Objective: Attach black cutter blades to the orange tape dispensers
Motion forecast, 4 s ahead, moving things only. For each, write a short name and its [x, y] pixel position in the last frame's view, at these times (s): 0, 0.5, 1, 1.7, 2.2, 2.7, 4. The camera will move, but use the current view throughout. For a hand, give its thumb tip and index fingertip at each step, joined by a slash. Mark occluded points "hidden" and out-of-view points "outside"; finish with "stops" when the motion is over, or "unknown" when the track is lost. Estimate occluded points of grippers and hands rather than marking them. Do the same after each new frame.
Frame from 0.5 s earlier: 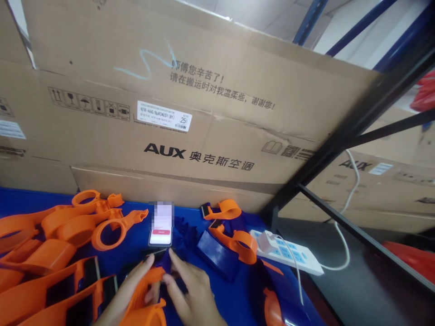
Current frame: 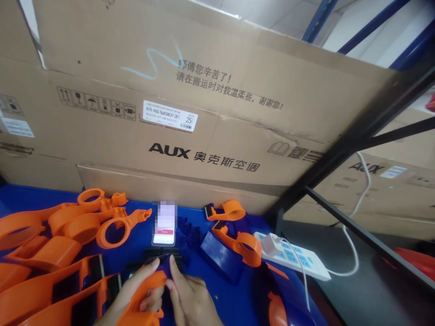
orange tape dispenser: [141, 303] [146, 304] [143, 302] [148, 302] [138, 295] [134, 297] [132, 294]
black roller: hidden hidden [162, 276] [162, 268] [184, 254] [168, 256] hidden
small blue end cap: [165, 265] [168, 264] [194, 272] hidden hidden hidden hidden
metal cutter blade: hidden hidden [164, 268] [163, 261] [146, 248] [141, 248] [160, 280]
left hand: [159, 254]/[141, 300] [161, 255]/[150, 293] [158, 266]/[164, 287] [165, 264]/[170, 272] [147, 250]/[143, 279] [141, 252]/[135, 290] [134, 250]/[135, 278]
right hand: [173, 283]/[172, 250] [171, 282]/[173, 249] [187, 271]/[175, 279] [192, 253]/[189, 247] [190, 261]/[186, 250] [165, 277]/[160, 265] [180, 280]/[173, 282]

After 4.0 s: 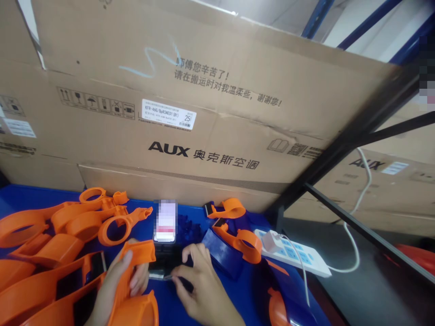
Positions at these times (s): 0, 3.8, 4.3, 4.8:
orange tape dispenser: [133, 288] [89, 193] stops
orange tape dispenser: [73, 301] hidden [122, 295] [163, 299]
blue plastic plate: [85, 304] hidden [127, 306] [168, 291]
black roller: hidden hidden [154, 281] [172, 255]
metal cutter blade: hidden hidden [159, 279] [173, 249]
right hand: [180, 276]/[174, 278] [206, 253]/[194, 255] outside/[163, 261] [171, 270]/[171, 246]

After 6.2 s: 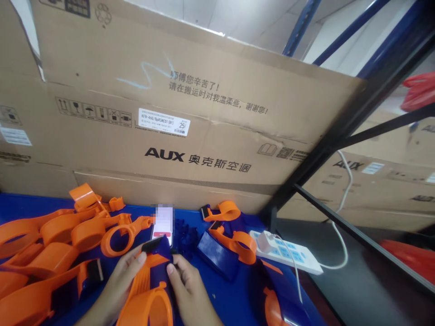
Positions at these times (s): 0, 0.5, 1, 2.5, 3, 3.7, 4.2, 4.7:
orange tape dispenser: [146, 294] [140, 292] [143, 293] [142, 303] stops
blue plastic plate: [159, 274] [212, 247] [207, 242] [218, 253] stops
black roller: [152, 245] [152, 248] [156, 251] hidden hidden [154, 269] [151, 263] [154, 268]
small blue end cap: [164, 246] [164, 250] [168, 253] [163, 263] [163, 266] [175, 274] hidden hidden
metal cutter blade: hidden [152, 241] hidden hidden hidden [155, 261] [152, 256] [154, 261]
left hand: [148, 248]/[156, 243] [148, 252]/[153, 248] [152, 254]/[153, 245] [159, 253]/[162, 273] [159, 259]/[163, 281] [162, 263]/[165, 264] [158, 259]/[160, 256] [164, 265]/[164, 265]
right hand: [169, 261]/[160, 263] [224, 247]/[217, 233] [224, 245]/[217, 234] [169, 280]/[166, 251] [172, 286]/[169, 254] [176, 275]/[168, 264] [196, 242]/[196, 234] [164, 280]/[160, 264]

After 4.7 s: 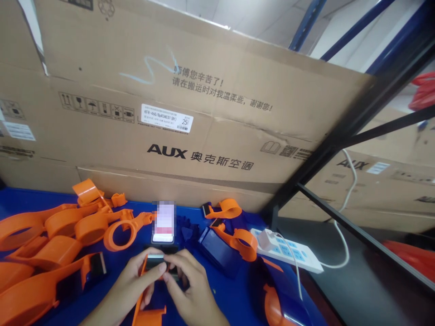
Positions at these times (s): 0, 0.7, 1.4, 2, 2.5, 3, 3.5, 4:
orange tape dispenser: [144, 299] [117, 283] [147, 300] [137, 294] [105, 283] [113, 284] [147, 282] [202, 255]
black roller: [156, 264] [166, 253] hidden hidden hidden hidden hidden hidden
metal cutter blade: [156, 256] [158, 260] [160, 263] [164, 261] [166, 276] [166, 277] hidden hidden
left hand: [166, 261]/[166, 261] [129, 232]/[133, 228] [169, 265]/[168, 255] [162, 261]/[160, 245] [122, 226]/[134, 222] [130, 229]/[138, 228] [136, 238]/[143, 232] [163, 324]/[169, 282]
right hand: [166, 275]/[162, 259] [179, 261]/[173, 252] [171, 265]/[167, 268] [174, 262]/[176, 271] [183, 279]/[181, 284] [183, 280]/[180, 285] outside/[162, 264] [226, 301]/[213, 245]

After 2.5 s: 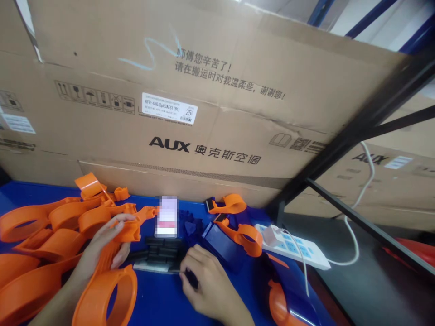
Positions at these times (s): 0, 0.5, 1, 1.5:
orange tape dispenser: [109, 276] [117, 277] [150, 276] [207, 251]
left hand: [125, 220]/[136, 216] [133, 223]/[141, 222] [138, 233]/[146, 226] [167, 315]/[172, 275]
right hand: [187, 273]/[184, 279] [187, 274]/[184, 279] outside/[165, 258] [232, 299]/[218, 242]

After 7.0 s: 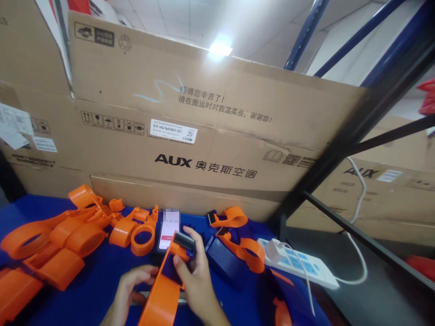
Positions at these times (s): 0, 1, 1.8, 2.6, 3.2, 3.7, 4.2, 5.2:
orange tape dispenser: [167, 285] [166, 280] [168, 281] [160, 289] [162, 290] [150, 292] [145, 290] [161, 287]
blue plastic plate: [173, 268] [171, 259] [171, 258] [167, 270] [168, 271] [164, 272] [217, 246] [226, 258]
left hand: [158, 287]/[153, 271] [170, 240]/[173, 230] [170, 242]/[172, 234] [169, 242]/[172, 243] [175, 230]/[177, 227] [163, 241]/[168, 238] [159, 239]/[161, 239] [171, 246]/[173, 246]
right hand: [178, 254]/[185, 228] [179, 245]/[174, 261] [178, 246]/[177, 258] [179, 262]/[184, 271] [179, 261]/[183, 271] [171, 260]/[168, 261] [226, 235]/[219, 222] [178, 261]/[177, 234]

